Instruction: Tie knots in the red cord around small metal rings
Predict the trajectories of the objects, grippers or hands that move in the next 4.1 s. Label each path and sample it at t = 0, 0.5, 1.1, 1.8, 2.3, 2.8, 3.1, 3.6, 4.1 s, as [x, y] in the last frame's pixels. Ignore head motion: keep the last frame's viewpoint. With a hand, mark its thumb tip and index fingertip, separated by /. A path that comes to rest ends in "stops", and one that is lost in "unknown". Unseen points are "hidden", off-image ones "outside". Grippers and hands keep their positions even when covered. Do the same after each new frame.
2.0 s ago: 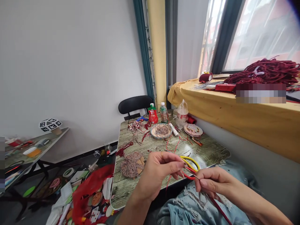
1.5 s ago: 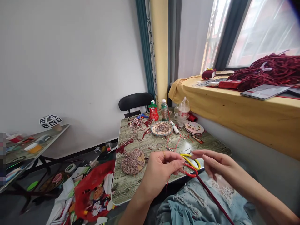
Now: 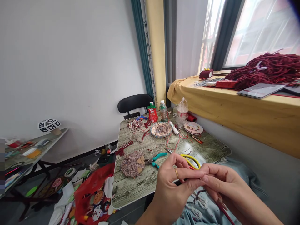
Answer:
thin red multicolored braided cord: [202, 181] [194, 175] [193, 174] [193, 177] [195, 185] [198, 184] [199, 189] [199, 187] [197, 180]
left hand: [203, 180]/[209, 172] [187, 163]/[190, 166] [184, 164]/[190, 167] [195, 173]/[194, 177] [196, 182]/[187, 180] [204, 179]/[197, 176] [204, 190]/[200, 195] [202, 181]/[202, 196] [196, 168]/[194, 184]
right hand: [198, 173]/[198, 184] [197, 173]/[201, 188] [195, 170]/[194, 180] [192, 174]/[195, 188] [195, 180]/[201, 196] [194, 179]/[204, 195] [195, 180]/[202, 195] [198, 178]/[204, 194] [197, 179]/[203, 192]

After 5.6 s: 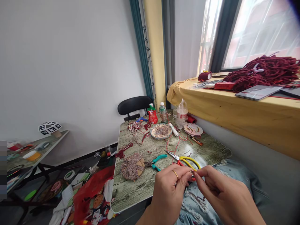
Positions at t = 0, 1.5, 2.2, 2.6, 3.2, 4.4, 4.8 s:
thin red multicolored braided cord: [194, 173] [196, 184] [195, 183] [188, 183] [187, 175] [185, 175] [183, 182]
left hand: [189, 172]/[197, 171] [193, 180]/[204, 176] [191, 179]/[203, 182] unknown
right hand: [194, 175]/[196, 184] [191, 182]/[194, 187] [186, 179]/[190, 181] [204, 161]/[200, 156] [189, 172]/[191, 183] [186, 171]/[183, 175] [184, 179]/[179, 181]

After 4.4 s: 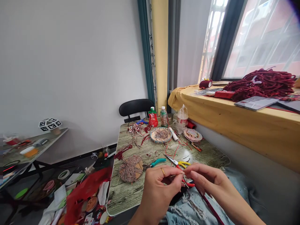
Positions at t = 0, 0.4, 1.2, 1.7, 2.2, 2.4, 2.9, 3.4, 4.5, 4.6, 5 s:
thin red multicolored braided cord: [185, 179] [183, 185] [188, 191] [196, 186] [185, 189] [184, 184] [182, 173] [179, 169] [180, 181] stops
left hand: [180, 175]/[187, 176] [182, 178]/[189, 178] [185, 183]/[196, 184] [194, 198]/[203, 198] [186, 184]/[192, 184] [182, 181]/[187, 180] [179, 173]/[186, 175] [176, 170]/[182, 170] [181, 176]/[182, 177] stops
right hand: [186, 174]/[183, 179] [184, 182]/[179, 184] [183, 183]/[177, 172] [193, 166]/[190, 167] [191, 168]/[182, 165] [182, 179]/[181, 191] [183, 170]/[184, 176] [176, 168]/[176, 169] [175, 179]/[179, 182] [177, 177]/[181, 177] [179, 172]/[178, 176]

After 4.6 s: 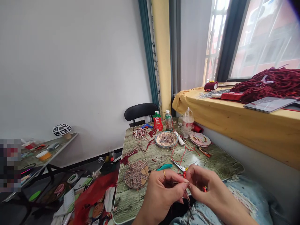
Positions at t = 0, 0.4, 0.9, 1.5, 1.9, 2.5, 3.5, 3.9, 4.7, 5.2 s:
thin red multicolored braided cord: [189, 189] [189, 189] [191, 192] [190, 187] [192, 187] [184, 183] [192, 195] [191, 196] [186, 178] [181, 186]
left hand: [187, 185]/[188, 185] [189, 186]/[189, 186] [189, 186]/[188, 186] [188, 186]/[191, 187] [187, 187]/[192, 187] [181, 178]/[186, 180] [191, 187]/[196, 186] [191, 189]/[195, 188] [184, 184]/[186, 184] [178, 174]/[178, 173]
right hand: [184, 185]/[188, 185] [186, 180]/[185, 184] [200, 186]/[182, 173] [195, 168]/[185, 171] [193, 182]/[196, 194] [186, 180]/[183, 185] [191, 189]/[183, 187] [185, 195]/[188, 196] [194, 171]/[191, 173] [185, 188]/[179, 194]

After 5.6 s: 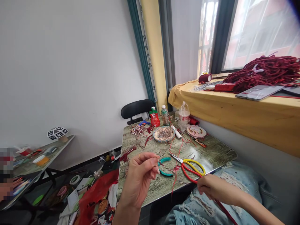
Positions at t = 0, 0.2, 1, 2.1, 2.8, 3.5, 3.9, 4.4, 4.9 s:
thin red multicolored braided cord: [172, 170] [176, 172] [182, 171] [184, 177] [188, 185] [188, 188] [185, 187] [187, 181] [182, 179]
left hand: [160, 159]/[159, 158] [174, 169]/[175, 169] [182, 173]/[182, 163] [180, 176]/[185, 177] [185, 181]/[183, 181] [188, 184]/[186, 183] [186, 182]/[183, 182] [182, 182]/[181, 182] [181, 177]/[180, 176]
right hand: [194, 187]/[202, 198] [186, 166]/[175, 169] [187, 170]/[189, 180] [186, 181]/[183, 184] [184, 174]/[179, 183] [185, 184]/[193, 192] [185, 183]/[186, 188] [199, 164]/[195, 164] [183, 173]/[187, 181]

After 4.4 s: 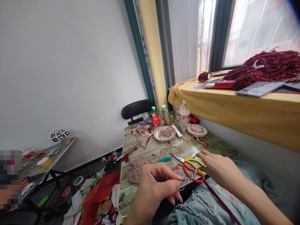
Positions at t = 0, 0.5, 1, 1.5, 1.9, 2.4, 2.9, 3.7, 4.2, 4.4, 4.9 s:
thin red multicolored braided cord: [187, 180] [181, 178] [179, 169] [182, 175] [185, 177] [185, 180] [186, 180] [183, 181] [187, 174] [182, 174] [182, 172]
left hand: [181, 181]/[180, 181] [181, 177]/[179, 176] [172, 167]/[176, 167] [180, 171]/[186, 170] [181, 175]/[187, 175] [184, 174]/[184, 173] [185, 174]/[186, 174] [183, 174]/[185, 175] [180, 175]/[181, 176] [183, 175]/[184, 176] [178, 172]/[182, 173]
right hand: [199, 163]/[195, 163] [182, 172]/[186, 181] [181, 168]/[179, 173] [180, 173]/[183, 181] [183, 173]/[179, 175] [183, 176]/[181, 179] [182, 179]/[185, 182] [186, 169]/[181, 165] [200, 160]/[198, 160] [192, 160]/[185, 161] [184, 171]/[188, 182]

